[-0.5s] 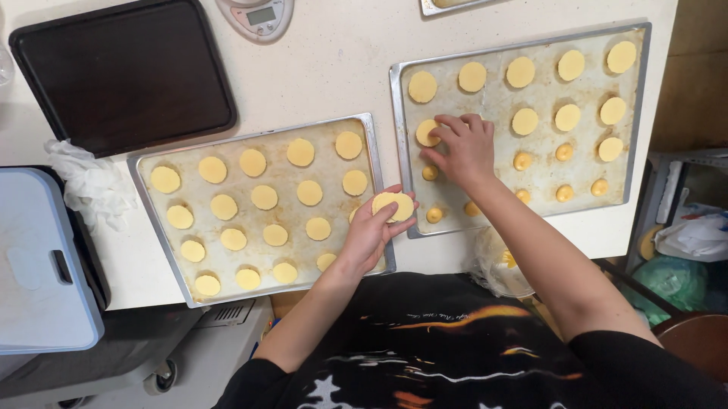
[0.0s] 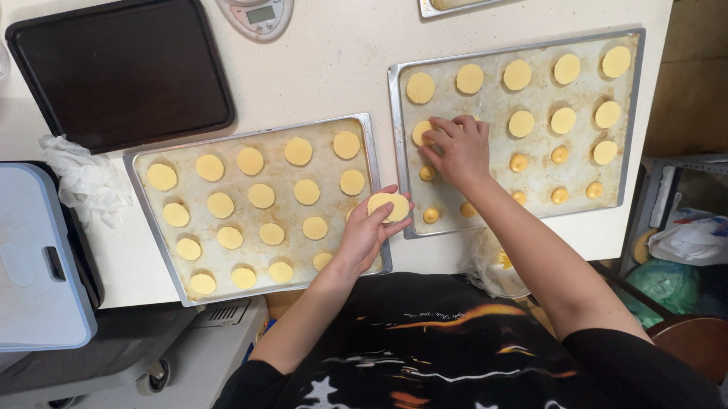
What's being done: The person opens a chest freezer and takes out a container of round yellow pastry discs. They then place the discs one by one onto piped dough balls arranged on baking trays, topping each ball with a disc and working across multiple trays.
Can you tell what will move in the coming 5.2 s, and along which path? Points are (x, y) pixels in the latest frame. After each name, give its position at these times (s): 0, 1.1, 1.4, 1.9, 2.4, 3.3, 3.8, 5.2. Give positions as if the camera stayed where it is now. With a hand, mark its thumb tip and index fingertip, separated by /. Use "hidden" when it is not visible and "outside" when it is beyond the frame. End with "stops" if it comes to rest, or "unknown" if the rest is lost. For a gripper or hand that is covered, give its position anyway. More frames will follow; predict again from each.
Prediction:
round yellow pastry disc: hidden hidden hidden hidden (417, 208) (470, 170) stops
round yellow pastry disc: (387, 207) (386, 211) (385, 209) (385, 210) (404, 209) (406, 208) (405, 208) (524, 164)
left hand: (390, 202)/(398, 186) (388, 204)/(399, 190) (386, 202)/(398, 190) (384, 202)/(399, 190) (415, 204)/(425, 194) (398, 196)/(416, 188) (397, 197)/(416, 188) (446, 203)/(462, 197)
right hand: (412, 139)/(415, 125) (424, 186)/(425, 174) (425, 183)/(425, 172) (423, 183)/(422, 172) (420, 229)/(419, 202) (467, 179)/(461, 166) (467, 180)/(460, 167) (503, 172)/(511, 156)

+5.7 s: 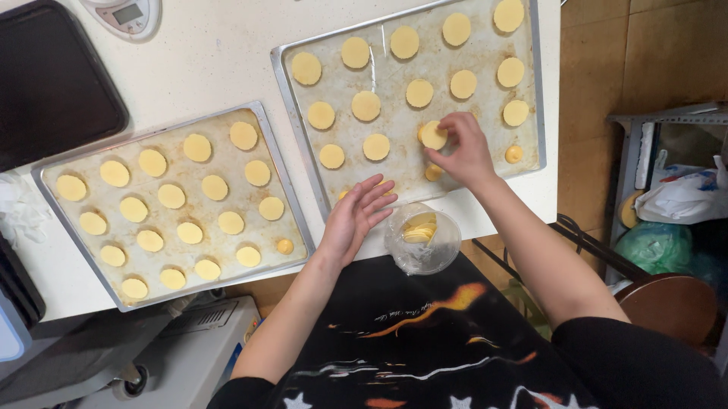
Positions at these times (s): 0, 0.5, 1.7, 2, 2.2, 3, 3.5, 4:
round yellow pastry disc: (432, 135) (431, 166) (424, 135) stops
left hand: (359, 184)/(382, 176) (417, 165)/(423, 156) (367, 180)/(376, 173) (366, 181)/(375, 173) (365, 183)/(374, 175) (365, 205)/(377, 196) (360, 206)/(372, 197) (356, 250)/(359, 248)
right hand: (417, 143)/(432, 117) (448, 159)/(430, 158) (413, 146)/(417, 128) (414, 146)/(417, 130) (414, 148)/(419, 132) (416, 233)/(414, 227) (412, 227)/(412, 220) (421, 268)/(423, 268)

